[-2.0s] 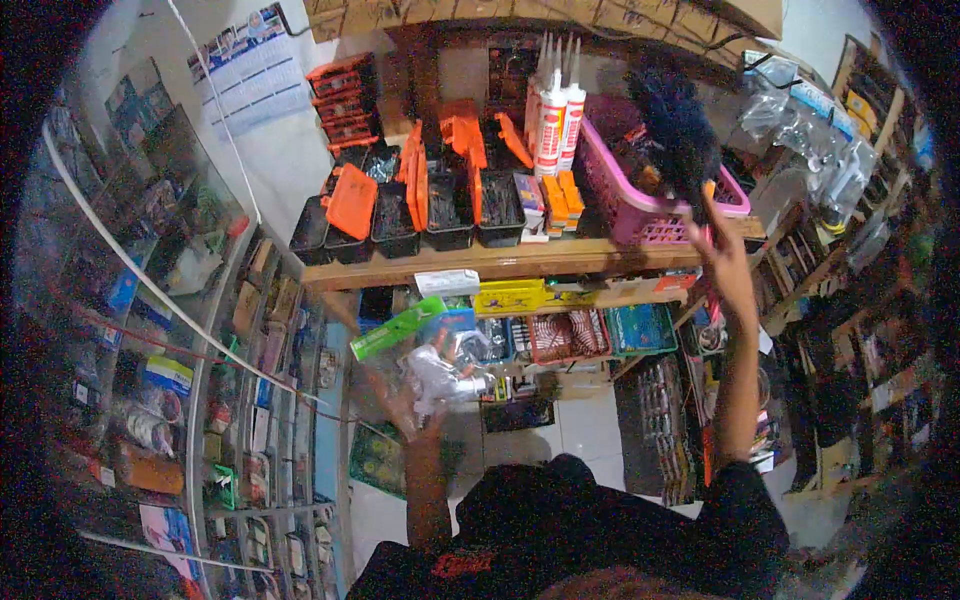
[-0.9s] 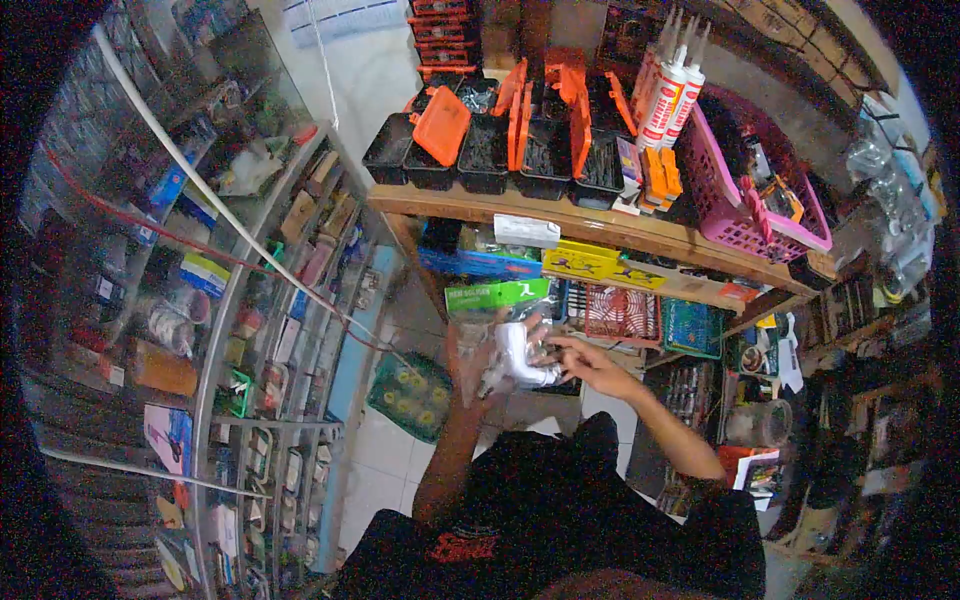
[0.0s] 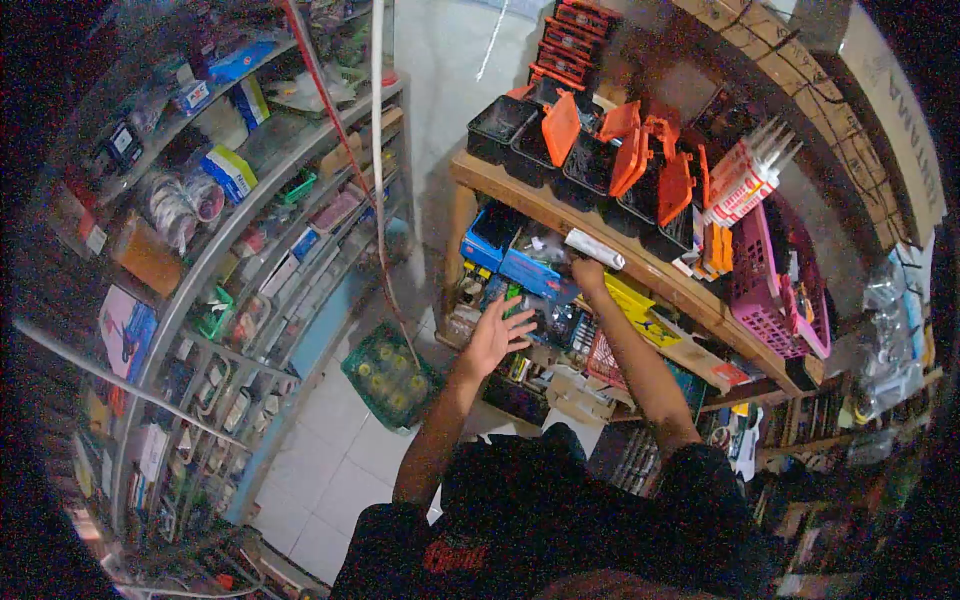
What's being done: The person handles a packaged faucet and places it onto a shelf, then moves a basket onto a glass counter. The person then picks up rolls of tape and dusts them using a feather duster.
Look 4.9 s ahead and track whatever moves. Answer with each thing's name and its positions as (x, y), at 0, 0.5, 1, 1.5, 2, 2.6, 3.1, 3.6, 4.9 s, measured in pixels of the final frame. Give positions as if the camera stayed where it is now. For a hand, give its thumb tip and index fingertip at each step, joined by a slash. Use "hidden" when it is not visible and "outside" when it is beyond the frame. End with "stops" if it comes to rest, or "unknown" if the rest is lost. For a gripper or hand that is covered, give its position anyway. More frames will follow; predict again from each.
bagged white faucet with green label: (552, 318) (552, 318) (552, 318) (552, 318) (534, 313) (531, 310) (529, 314) (533, 341) (627, 453)
left hand: (497, 298)/(521, 298) (458, 344)/(483, 342) (443, 386)/(464, 382) (417, 509)/(418, 514) (442, 515)/(443, 519) (437, 528)/(437, 531) (433, 531)/(431, 532) (433, 462)/(431, 457) (600, 439)/(595, 428)
right hand: (562, 255)/(569, 244) (549, 257)/(566, 233) (544, 295)/(559, 277) (567, 352)/(568, 347) (548, 319)/(547, 316) (533, 317)/(532, 315) (564, 312)/(559, 309) (553, 351)/(551, 349) (653, 456)/(662, 445)

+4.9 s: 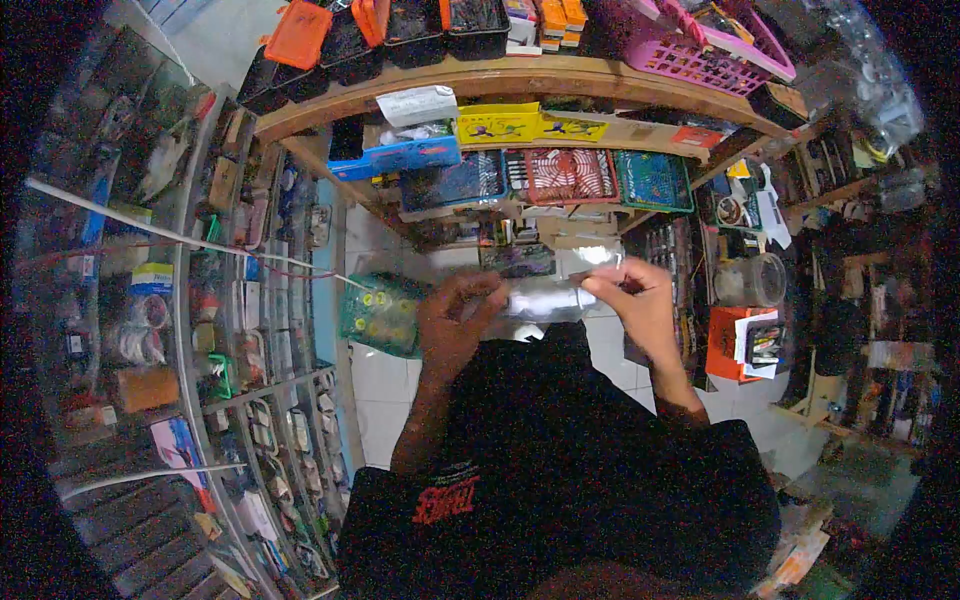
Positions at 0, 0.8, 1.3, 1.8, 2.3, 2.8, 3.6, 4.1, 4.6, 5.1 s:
bagged white faucet with green label: (543, 297) (393, 336) (449, 143) (341, 161) (380, 106) (424, 144) (417, 454) (454, 403) (393, 308) (411, 331)
left hand: (500, 295)/(494, 283) (376, 237)/(339, 182) unknown
right hand: (587, 284)/(596, 264) (637, 172)/(652, 115) unknown

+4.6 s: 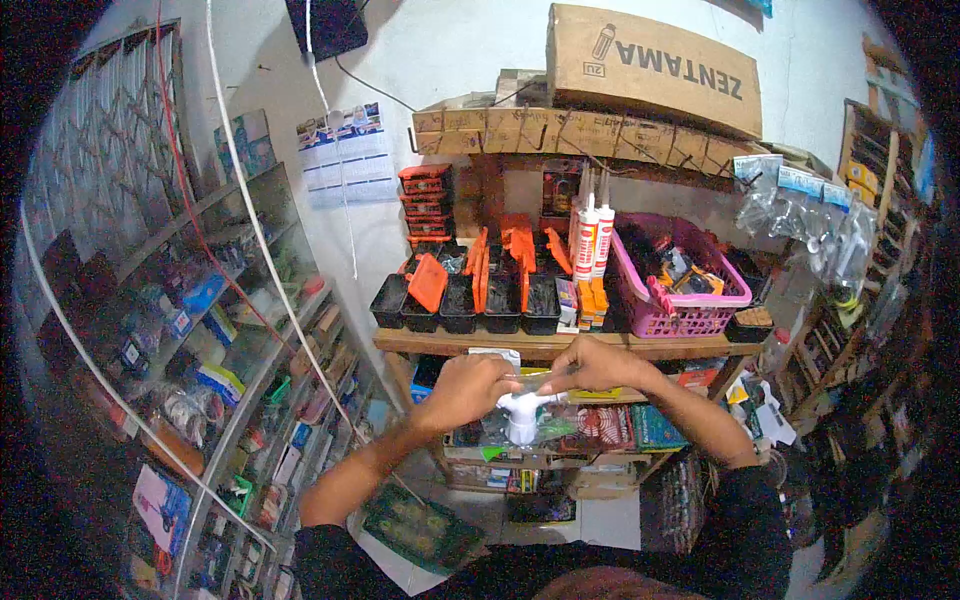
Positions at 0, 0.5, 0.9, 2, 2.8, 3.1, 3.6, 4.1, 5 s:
bagged white faucet with green label: (523, 414) (532, 418) (543, 404) (556, 415) (529, 505) (529, 476) (535, 437) (526, 424) (550, 459)
left hand: (519, 388)/(508, 382) (535, 388)/(526, 380) (535, 379)/(529, 375) (531, 389)/(524, 382) (552, 450)/(555, 439) (551, 424)/(560, 391) (532, 400)/(522, 394) (517, 367)/(509, 373) (563, 436)/(553, 400)
right hand: (547, 395)/(554, 388) (550, 383)/(557, 379) (570, 372)/(569, 370) (575, 373)/(576, 369) (568, 465)/(543, 436) (563, 450)/(561, 435) (550, 416)/(557, 403) (560, 401)/(568, 393) (596, 421)/(598, 420)

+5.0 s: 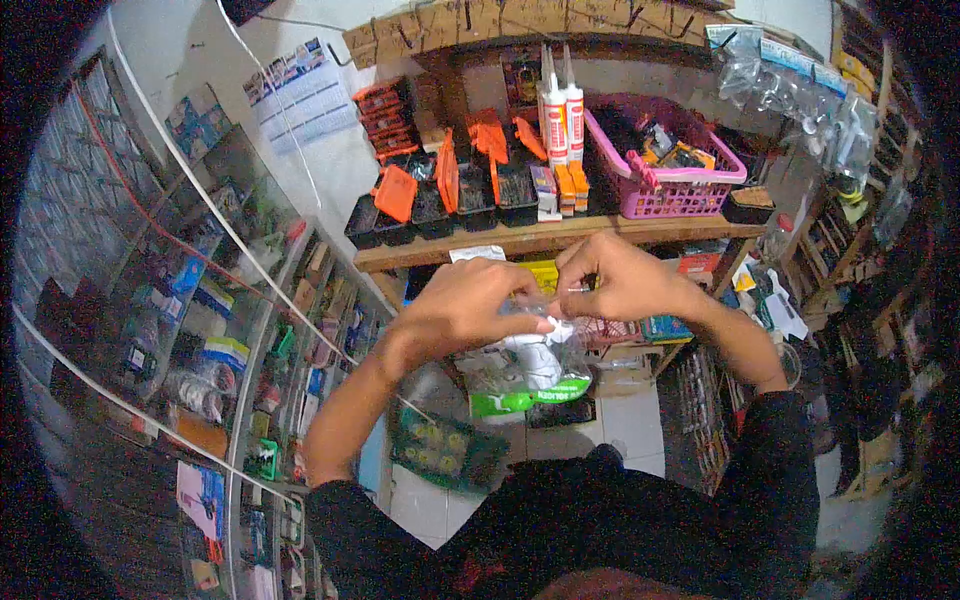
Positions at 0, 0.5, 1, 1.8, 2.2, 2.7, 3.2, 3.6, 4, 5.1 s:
black feather duster: (619, 135) (619, 135) (619, 135) (619, 135) (619, 135) (619, 135) (619, 135) (614, 129) (634, 118) (476, 344)
bagged white faucet with green label: (528, 357) (529, 361) (532, 369) (570, 430) (563, 434) (562, 431) (548, 425) (509, 395) (461, 381) (467, 386)
left hand: (537, 328)/(524, 289) (508, 331)/(493, 324) (488, 377)/(485, 342) (541, 428)/(546, 413) (536, 425)/(546, 424) (534, 432)/(542, 422) (503, 428)/(518, 427) (455, 413)/(481, 400) (435, 397)/(438, 383) (435, 359)/(440, 350)
right hand: (574, 308)/(578, 307) (570, 313)/(560, 316) (562, 322)/(567, 324) (555, 381)/(559, 383) (559, 414)/(528, 375) (555, 396)/(528, 364) (660, 204)/(657, 202) (616, 148)/(633, 137) (655, 152)/(663, 131) (574, 398)/(569, 382)

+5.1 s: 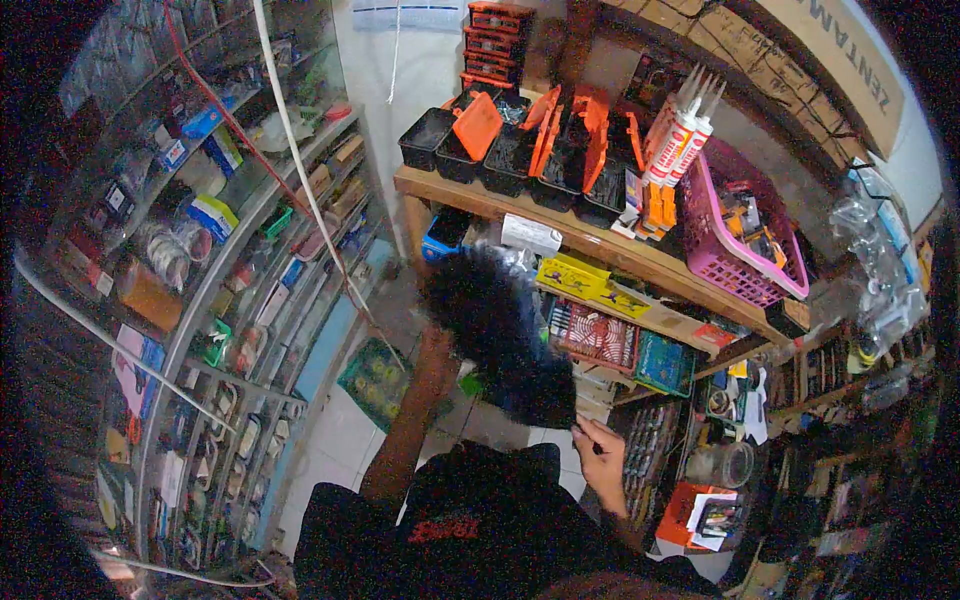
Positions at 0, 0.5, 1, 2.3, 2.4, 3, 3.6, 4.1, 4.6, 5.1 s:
black feather duster: (502, 333) (526, 330) (519, 317) (504, 335) (529, 321) (453, 350) (419, 328) (433, 319) (571, 295) (557, 290)
bagged white faucet with green label: (468, 367) (472, 345) (452, 332) (453, 366) (459, 333) (425, 379) (334, 368) (341, 348) (481, 293) (484, 304)
left hand: (447, 327)/(453, 315) (440, 317)/(465, 309) (421, 319)/(437, 302) (415, 322)/(441, 308) (414, 320)/(443, 303) (375, 338)/(396, 320) (285, 366)/(314, 337) (288, 353)/(315, 328) (420, 284)/(458, 267) (462, 301)/(471, 270)
right hand: (577, 431)/(578, 414) (579, 429)/(581, 414) (570, 414)/(569, 403) (583, 429)/(581, 422) (583, 427)/(579, 420) (564, 419)/(563, 422) (524, 398)/(520, 399) (532, 397)/(529, 406) (614, 410)/(606, 416) (589, 406)/(583, 412)

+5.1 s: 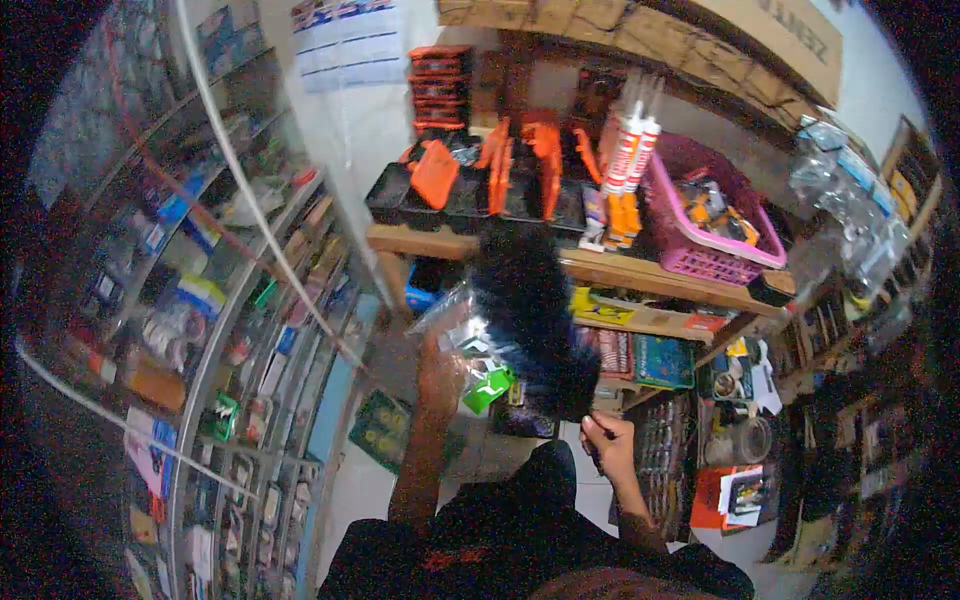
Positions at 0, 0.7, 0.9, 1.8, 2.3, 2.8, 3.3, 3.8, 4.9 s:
black feather duster: (535, 318) (338, 398) (365, 413) (505, 376) (548, 401) (509, 481) (637, 406) (614, 318) (596, 332)
bagged white faucet with green label: (468, 345) (303, 443) (338, 350) (450, 403) (463, 442) (429, 488) (494, 460) (514, 393) (533, 363)
left hand: (446, 346)/(450, 316) (264, 452)/(281, 427) (290, 425)/(307, 397) (409, 386)/(443, 365) (398, 440)/(445, 425) (367, 481)/(421, 468) (413, 436)/(461, 436) (452, 367)/(503, 359) (489, 351)/(520, 333)
right hand: (587, 420)/(583, 427) (453, 441)/(453, 437) (483, 446)/(486, 445) (566, 471)/(565, 482) (580, 512)/(580, 523) (554, 568)/(553, 573) (584, 511)/(581, 505) (577, 428)/(583, 438) (560, 429)/(567, 440)

